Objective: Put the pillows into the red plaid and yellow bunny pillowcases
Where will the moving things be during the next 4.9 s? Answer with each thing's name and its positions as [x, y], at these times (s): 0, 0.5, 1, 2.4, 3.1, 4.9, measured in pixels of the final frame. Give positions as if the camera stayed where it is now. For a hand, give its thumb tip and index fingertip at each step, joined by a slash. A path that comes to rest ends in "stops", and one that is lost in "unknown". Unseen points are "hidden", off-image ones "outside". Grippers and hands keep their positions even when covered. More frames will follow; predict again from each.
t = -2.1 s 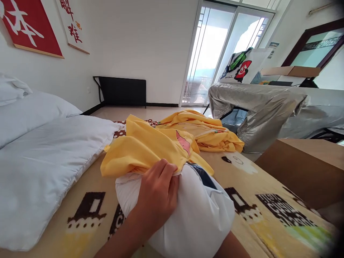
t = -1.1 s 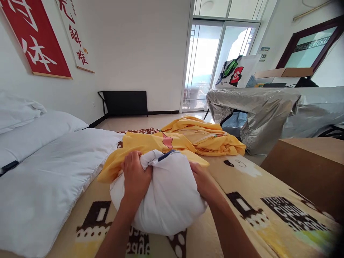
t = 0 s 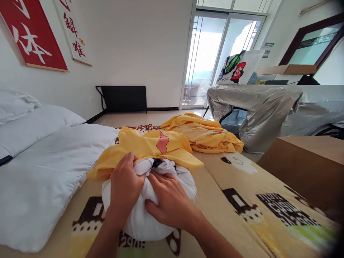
white pillow: [145, 201] [169, 198] [162, 179] [219, 178] [163, 175] hidden
yellow bunny pillowcase: [146, 147] [154, 148] [154, 140] [167, 146] [172, 135] [202, 152]
left hand: [141, 168]/[136, 166] [161, 178]/[162, 177] [146, 165]/[147, 158] [166, 200]/[177, 200] [143, 163]/[147, 156] [161, 180]/[168, 184]
right hand: [149, 201]/[147, 187] [167, 168]/[165, 163] [181, 160]/[179, 154] [165, 185]/[167, 181] [173, 159]/[182, 148] unknown

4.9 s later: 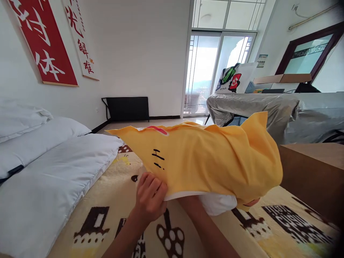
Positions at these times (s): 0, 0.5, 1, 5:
yellow bunny pillowcase: [199, 161] [196, 166] [171, 150] [173, 163]
left hand: [161, 188]/[167, 192] [196, 235]/outside [152, 172]/[157, 172] [122, 189]/[135, 179]

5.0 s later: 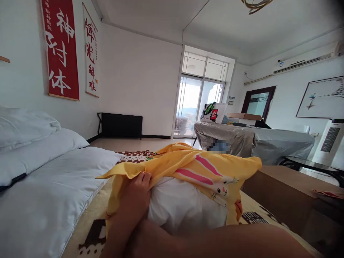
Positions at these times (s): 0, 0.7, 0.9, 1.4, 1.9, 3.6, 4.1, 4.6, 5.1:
white pillow: hidden [183, 203] [180, 201] [182, 201] [184, 200] [184, 247] outside [169, 234] [159, 246]
yellow bunny pillowcase: [180, 168] [173, 167] [170, 166] [170, 167] [170, 167] [179, 196] [178, 212] [163, 178] [150, 195]
left hand: [145, 187]/[152, 181] [136, 175]/[138, 171] [126, 175]/[129, 167] [151, 181]/[158, 178] [143, 183]/[152, 178] [102, 173]/[93, 180] [140, 151]/[135, 159] [73, 138]/[62, 148] [88, 164]/[81, 164]

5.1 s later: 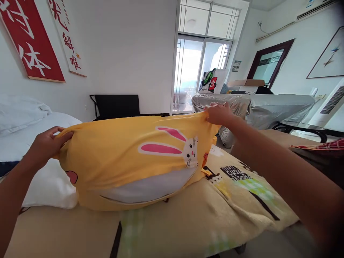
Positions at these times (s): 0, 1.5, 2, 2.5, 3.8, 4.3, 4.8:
white pillow: [148, 188] [141, 172] [148, 165] [149, 150] [146, 139] [144, 140] [141, 150]
yellow bunny pillowcase: [140, 158] [132, 143] [147, 142] [149, 165] [151, 181] [143, 167] [144, 185]
left hand: [77, 136]/[71, 136] [158, 148]/[159, 140] [133, 148]/[133, 136] [116, 143]/[115, 144] [113, 142]/[105, 150] [97, 137]/[94, 140] [111, 157]/[110, 160]

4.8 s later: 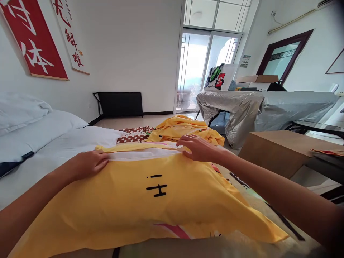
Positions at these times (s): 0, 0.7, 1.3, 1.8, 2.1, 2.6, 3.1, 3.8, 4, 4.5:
white pillow: [142, 153] [149, 150] [150, 148] [151, 147] [151, 144] [151, 146] [149, 147] [150, 153] [153, 155] [159, 157]
yellow bunny pillowcase: [145, 193] [150, 192] [147, 168] [150, 175] [150, 174] [150, 176] [150, 192] [157, 199] stops
left hand: [109, 161]/[109, 163] [125, 155]/[119, 161] [127, 133]/[126, 136] [138, 150]/[137, 154] [137, 145]/[136, 147] [135, 151]/[133, 154] [124, 151]/[117, 158] [134, 156]/[134, 158] [135, 153]/[136, 151] [138, 161]/[139, 158]
right hand: [184, 152]/[177, 147] [177, 155]/[184, 155] [170, 139]/[172, 142] [167, 151]/[168, 154] [169, 148]/[171, 152] [171, 148]/[171, 152] [179, 146]/[183, 153] [188, 141]/[191, 146] [192, 155]/[194, 158] [193, 153]/[195, 158]

